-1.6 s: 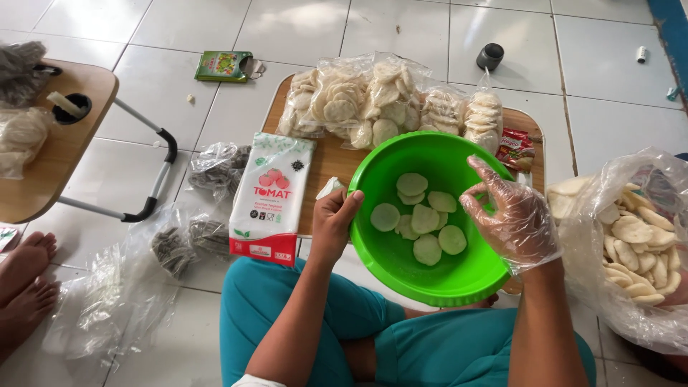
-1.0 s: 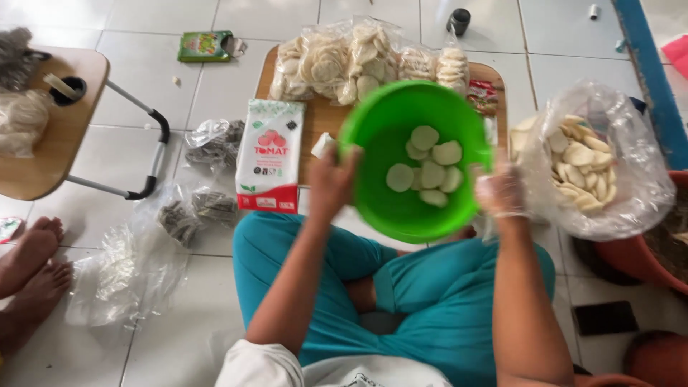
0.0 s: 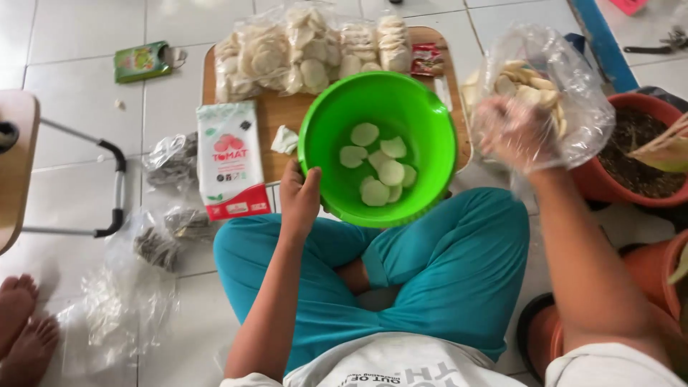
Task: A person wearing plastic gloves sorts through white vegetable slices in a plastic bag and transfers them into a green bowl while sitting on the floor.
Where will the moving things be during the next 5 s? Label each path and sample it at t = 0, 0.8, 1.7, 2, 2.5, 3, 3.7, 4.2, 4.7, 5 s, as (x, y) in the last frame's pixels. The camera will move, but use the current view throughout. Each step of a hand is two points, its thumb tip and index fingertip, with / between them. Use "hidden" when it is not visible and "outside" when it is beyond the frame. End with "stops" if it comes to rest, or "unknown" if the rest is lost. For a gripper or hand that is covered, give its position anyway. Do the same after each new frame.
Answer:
green plastic bowl: (377, 148) (381, 137) (382, 136) (383, 137) (385, 136) (393, 134) (374, 104) (377, 127) stops
white round slice: hidden hidden hidden hidden hidden hidden hidden hidden (539, 107) (519, 90)
left hand: (310, 164)/(311, 167) (320, 161)/(326, 162) (317, 158)/(327, 161) (318, 157)/(327, 159) (321, 149)/(327, 151) (331, 142)/(336, 149) (334, 147)/(326, 148) (320, 151)/(320, 156) (314, 135)/(315, 140) (315, 149)/(314, 146)
right hand: (485, 107)/(484, 111) (511, 98)/(517, 100) (394, 150)/(397, 147) (438, 105)/(433, 95) (518, 98)/(523, 98) (505, 122)/(519, 115) (521, 116)/(523, 119) (525, 114)/(530, 111) (528, 119)/(531, 118) (528, 83)/(529, 83)

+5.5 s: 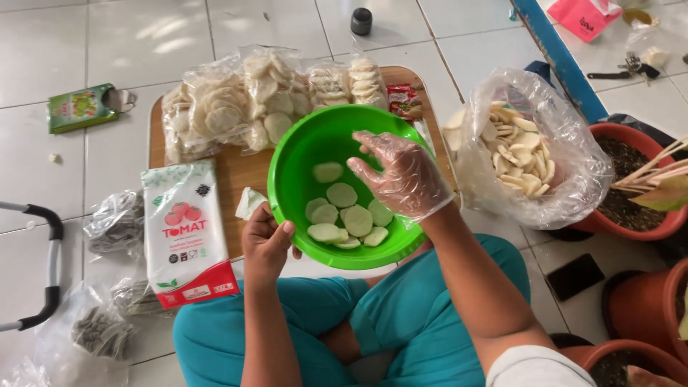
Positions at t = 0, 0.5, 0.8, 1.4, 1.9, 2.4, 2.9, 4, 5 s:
large open clear bag of white slices: (529, 149) (529, 149) (529, 149) (533, 153) (532, 136) (558, 139) (550, 141) (543, 141) (523, 145)
left hand: (289, 224)/(284, 219) (285, 224)/(290, 216) (245, 215)/(241, 241) (542, 200)/(500, 202) (484, 169)/(484, 160) (500, 129)/(507, 136) (537, 119)/(527, 130) (516, 126)/(489, 126) (521, 225)/(520, 215)
right hand: (355, 157)/(352, 140) (400, 139)/(397, 144) (500, 105)/(490, 111) (552, 104)/(555, 111) (568, 145)/(574, 104) (547, 98)/(543, 53) (528, 66)/(515, 63) (579, 109)/(617, 57) (548, 138)/(523, 124)

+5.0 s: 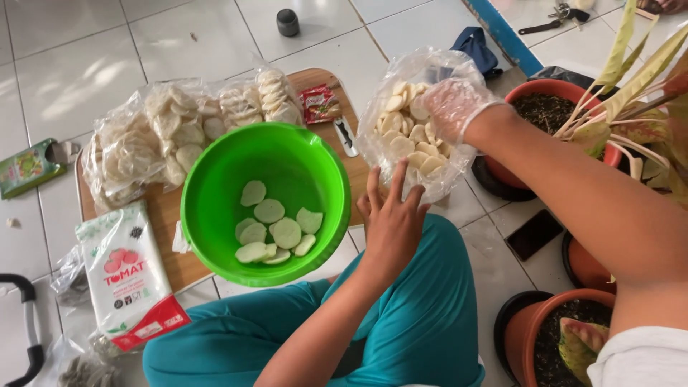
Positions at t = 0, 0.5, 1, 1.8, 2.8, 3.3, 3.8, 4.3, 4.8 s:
green plastic bowl: (265, 204) (265, 204) (265, 204) (268, 202) (248, 198) (253, 196) (259, 197) (260, 195) (263, 193)
white round slice: hidden hidden hidden hidden (250, 201) (263, 184) stops
left hand: (424, 205)/(419, 196) (353, 347)/(382, 300) (193, 234)/(168, 217) (193, 208)/(173, 185) (189, 214)/(176, 194) (187, 215)/(182, 198) (192, 217)/(186, 200) (193, 216)/(200, 207) (196, 215)/(201, 200)
right hand: (442, 115)/(421, 104) (406, 125)/(406, 119) (396, 137)/(396, 118) (397, 143)/(403, 144) (233, 168)/(222, 149) (252, 160)/(244, 154) (293, 131)/(287, 121) (386, 135)/(381, 113) (390, 143)/(386, 132)

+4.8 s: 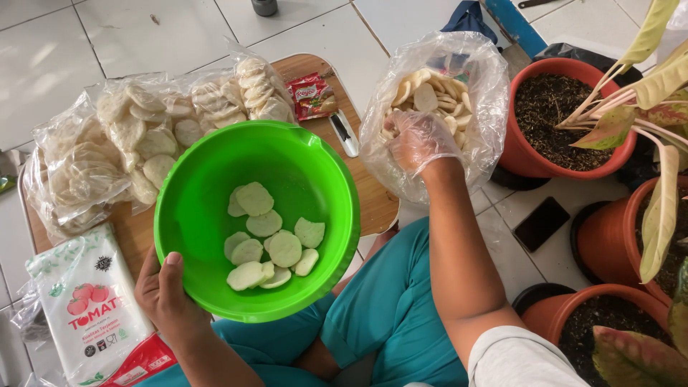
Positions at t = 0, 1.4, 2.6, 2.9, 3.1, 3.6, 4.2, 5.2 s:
white round slice: hidden hidden hidden hidden hidden (411, 134) (351, 118) (228, 244)
left hand: (176, 255)/(180, 232) (166, 258)/(159, 235) (175, 262)/(172, 235) (174, 268)/(184, 255) (174, 265)/(187, 264) (173, 262)/(168, 233) (172, 261)/(172, 242) (164, 262)/(163, 236)
right hand: (396, 144)/(390, 131) (248, 201)/(248, 179) (424, 124)/(427, 117) (428, 139)/(424, 136) (435, 146)/(425, 146) (430, 133)/(420, 118) (373, 117)/(364, 106) (252, 212)/(235, 207)

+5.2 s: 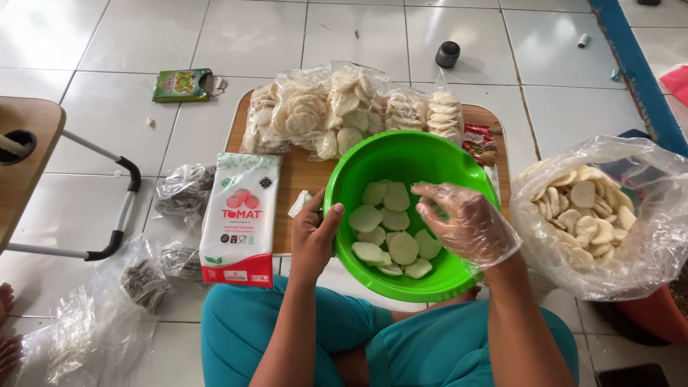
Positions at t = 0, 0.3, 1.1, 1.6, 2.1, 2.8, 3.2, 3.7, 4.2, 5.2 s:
green plastic bowl: (412, 216) (411, 216) (405, 218) (403, 216) (400, 217) (404, 214) (405, 212) (402, 212) stops
white round slice: hidden hidden hidden hidden (563, 201) (450, 190) (367, 195) stops
left hand: (341, 203)/(338, 185) (341, 205)/(341, 183) (341, 210)/(346, 193) (339, 210)/(343, 193) (334, 210)/(341, 195) (331, 206)/(331, 183) (330, 204)/(331, 184) (326, 205)/(328, 185) (334, 210)/(334, 190) (335, 210)/(333, 190)
right hand: (421, 203)/(410, 192) (508, 164)/(510, 159) (567, 224)/(566, 204) (562, 226)/(566, 223) (597, 199)/(590, 185) (468, 184)/(465, 180) (426, 196)/(423, 186) (429, 203)/(426, 189) (530, 172)/(530, 162) (558, 202)/(559, 196)

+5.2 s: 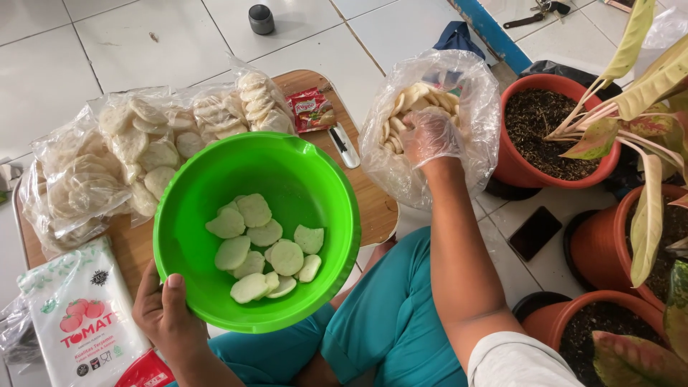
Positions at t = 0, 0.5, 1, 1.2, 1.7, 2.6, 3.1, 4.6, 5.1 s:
white round slice: hidden (406, 121) (294, 208) (265, 238) stops
small white slice: hidden hidden hidden hidden hidden hidden hidden (274, 205) (232, 247)
right hand: (405, 129)/(404, 122) (419, 111)/(414, 113) (291, 204)/(272, 200) (260, 214)/(250, 207) (266, 220)/(252, 210) (409, 102)/(397, 102) (392, 146)/(410, 133) (281, 195)/(270, 195) (259, 218)/(243, 212)

